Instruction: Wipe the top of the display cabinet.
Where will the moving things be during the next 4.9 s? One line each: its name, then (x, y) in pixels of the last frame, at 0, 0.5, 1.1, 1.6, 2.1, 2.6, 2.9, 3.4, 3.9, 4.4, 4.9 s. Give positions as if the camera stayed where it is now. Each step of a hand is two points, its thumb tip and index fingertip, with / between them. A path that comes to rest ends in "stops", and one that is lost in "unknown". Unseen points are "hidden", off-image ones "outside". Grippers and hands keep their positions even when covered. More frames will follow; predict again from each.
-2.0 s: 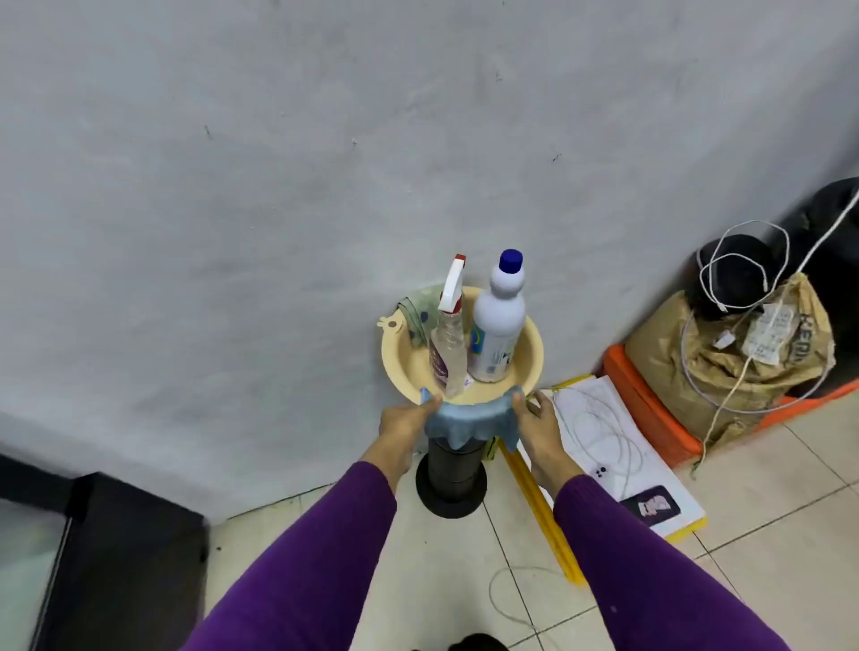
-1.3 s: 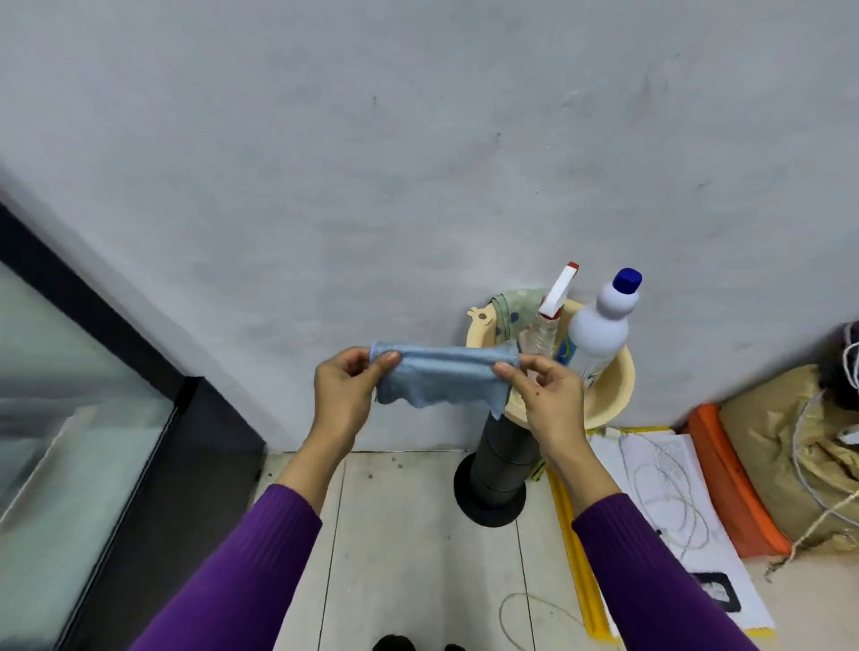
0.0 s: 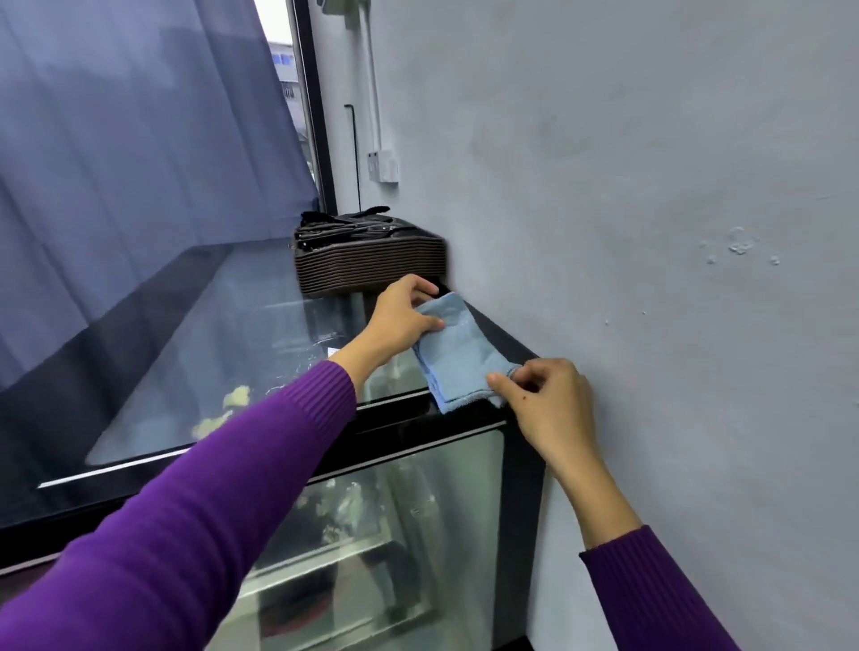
light blue cloth: (459, 354) (450, 351) (440, 334) (435, 321) (424, 318) (387, 309) (300, 351) (295, 385) (225, 426) (185, 436) (146, 437)
left hand: (444, 326)/(435, 296) (322, 351)/(323, 351) (155, 393)/(141, 376) (155, 391)/(140, 374) (157, 388)/(144, 378) (170, 367)/(167, 353) (148, 370)/(156, 361) (26, 427)/(30, 404) outside/(3, 420) outside/(7, 422) (41, 394)/(68, 375)
right hand: (491, 373)/(508, 393) (413, 357)/(432, 334) (419, 341)/(425, 324) (423, 321)/(424, 310) (412, 321)/(415, 309) (368, 310)/(377, 304) (284, 359)/(283, 342) (276, 391)/(280, 369) (197, 429)/(211, 399) (153, 441)/(168, 409) (115, 441)/(141, 404)

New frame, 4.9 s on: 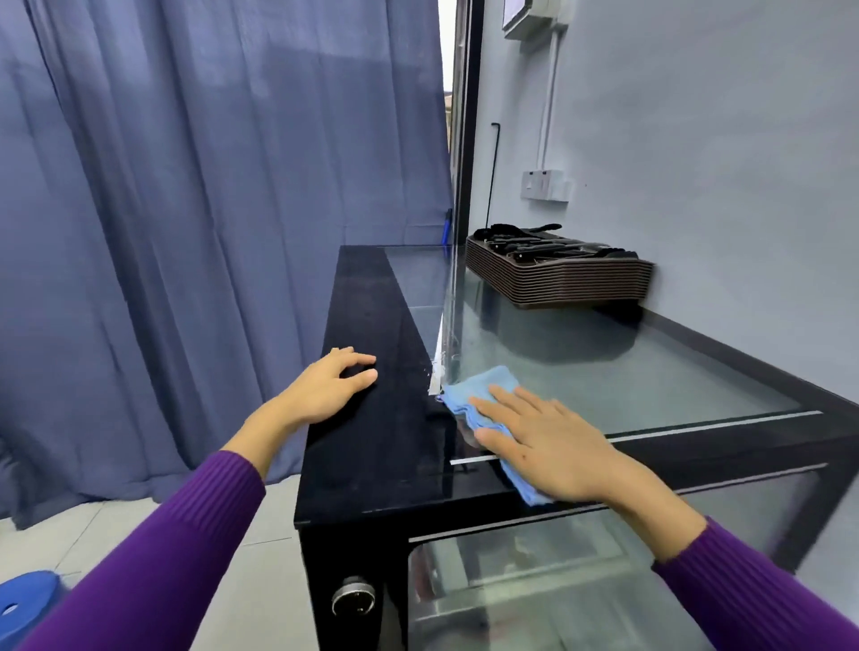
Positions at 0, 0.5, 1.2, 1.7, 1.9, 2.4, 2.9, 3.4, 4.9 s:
light blue cloth: (499, 427) (495, 417) (596, 408) (496, 447) (397, 427) (384, 414) (350, 383) (360, 357) (394, 313)
left hand: (373, 373)/(378, 357) (385, 342)/(397, 337) (394, 335)/(407, 328) (391, 336)/(410, 324) (389, 336)/(408, 325) (386, 341)/(411, 332) (357, 312)/(390, 314) (364, 308)/(397, 301) (444, 283)/(462, 279)
right hand: (486, 426)/(475, 394) (471, 419)/(484, 389) (563, 397)/(600, 391) (457, 419)/(524, 430) (369, 397)/(425, 392) (362, 379)/(415, 387) (346, 359)/(383, 362) (355, 340)/(387, 336) (379, 302)/(422, 307)

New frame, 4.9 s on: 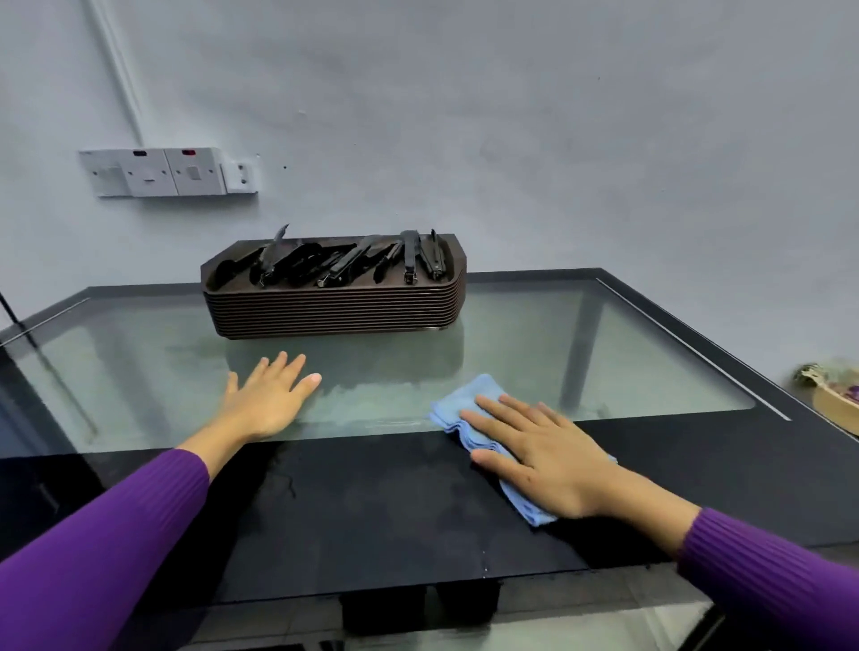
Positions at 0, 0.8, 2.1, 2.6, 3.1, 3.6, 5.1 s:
light blue cloth: (497, 440) (435, 364) (408, 490) (299, 527) (221, 520) (220, 514) (158, 389)
left hand: (315, 374)/(300, 354) (317, 375)/(304, 354) (104, 514)/(128, 468) outside/(15, 470) outside/(20, 465) outside/(10, 474) outside
right hand: (477, 451)/(465, 405) (405, 365)/(418, 349) (376, 501)/(389, 453) (254, 526)/(288, 474) (181, 521)/(217, 470) (163, 525)/(214, 470) (111, 395)/(170, 367)

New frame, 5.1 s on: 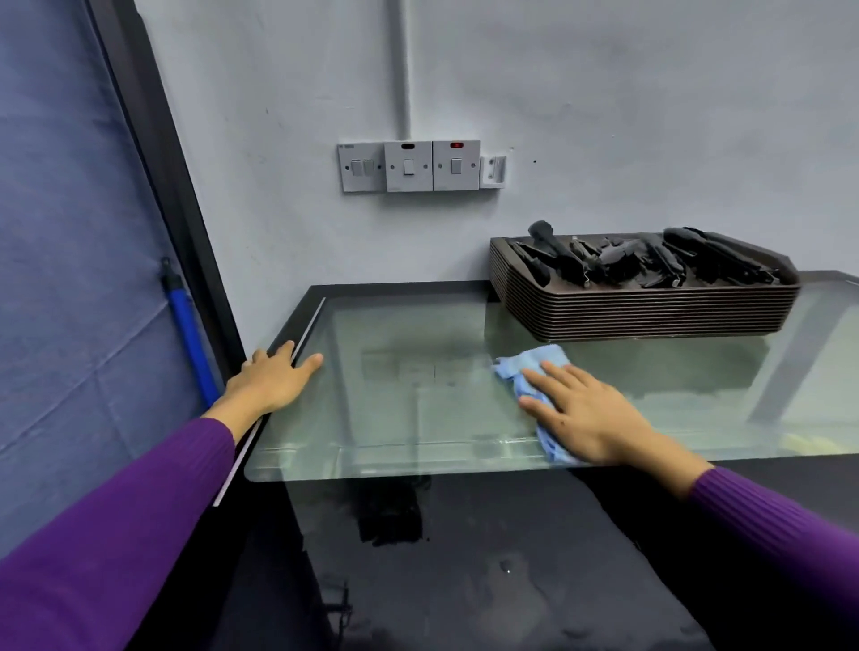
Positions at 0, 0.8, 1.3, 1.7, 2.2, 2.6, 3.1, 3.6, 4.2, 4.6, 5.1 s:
light blue cloth: (546, 397) (406, 347) (402, 320) (410, 301) (401, 353) (317, 430) (264, 518) (370, 543) (633, 572) (692, 556) (726, 496)
left hand: (320, 356)/(287, 340) (319, 348)/(289, 336) (317, 346)/(292, 334) (305, 343)/(294, 331) (293, 375)/(282, 355) (222, 498)/(208, 452) (174, 508)/(188, 479) (236, 517)/(222, 467) (491, 494)/(475, 473) (647, 479)/(612, 486) (695, 413)/(685, 395)
right hand: (518, 403)/(523, 372) (385, 358)/(392, 335) (376, 325)/(388, 311) (397, 304)/(403, 296) (404, 359)/(384, 343) (307, 446)/(291, 409) (244, 542)/(236, 483) (316, 563)/(342, 490) (614, 574)/(591, 506) (682, 470)/(694, 483) (760, 379)/(774, 389)

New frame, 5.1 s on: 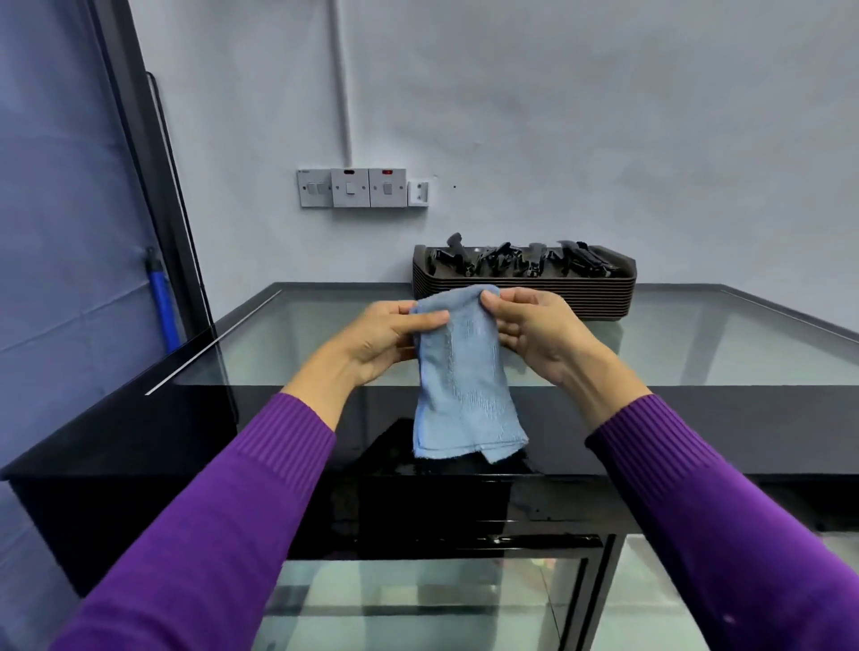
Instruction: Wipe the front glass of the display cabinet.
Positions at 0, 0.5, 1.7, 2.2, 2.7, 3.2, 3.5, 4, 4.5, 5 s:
light blue cloth: (464, 378) (464, 392) outside outside outside outside (247, 603) (203, 603) outside outside
left hand: (447, 324)/(453, 319) (462, 367)/(456, 363) outside/(397, 624) outside (378, 641)/(351, 649) outside (270, 614)/(243, 576) (242, 600)/(202, 565) outside/(250, 622) outside
right hand: (478, 299)/(481, 304) (493, 355)/(504, 356) outside/(465, 605) outside (418, 644)/(415, 648) outside/(438, 643) outside/(436, 627) outside/(555, 622) outside/(555, 626) outside/(554, 626)

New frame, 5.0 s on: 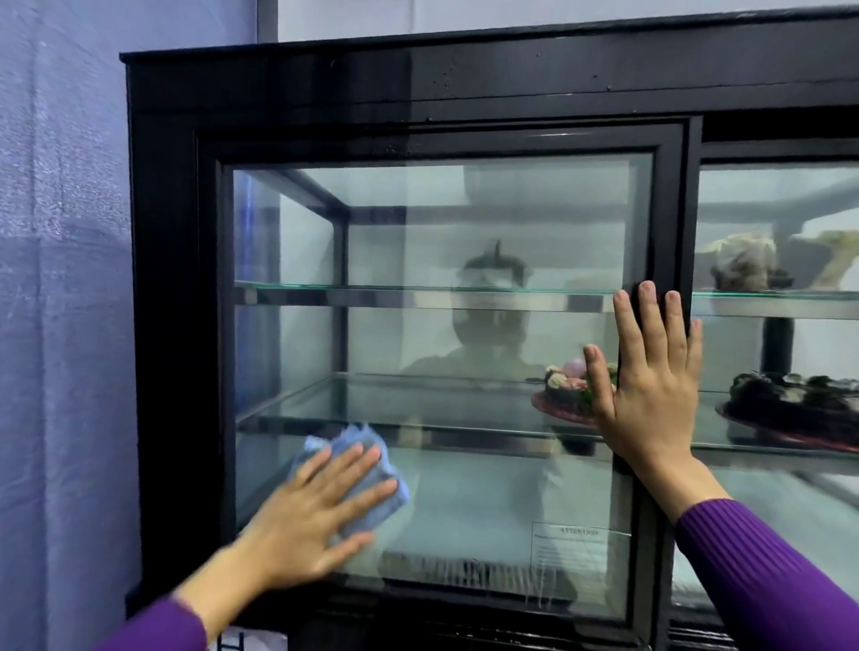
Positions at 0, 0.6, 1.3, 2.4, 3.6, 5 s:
light blue cloth: (354, 479) (439, 517) (496, 487) (593, 272) (774, 394) outside
left hand: (373, 526)/(396, 468) (442, 560)/(478, 517) (498, 540)/(536, 496) (641, 310)/(632, 249) (819, 433)/(809, 371) outside
right hand: (596, 344)/(633, 292) (609, 369)/(645, 313) (646, 378)/(693, 326) (708, 395)/(697, 350) outside outside

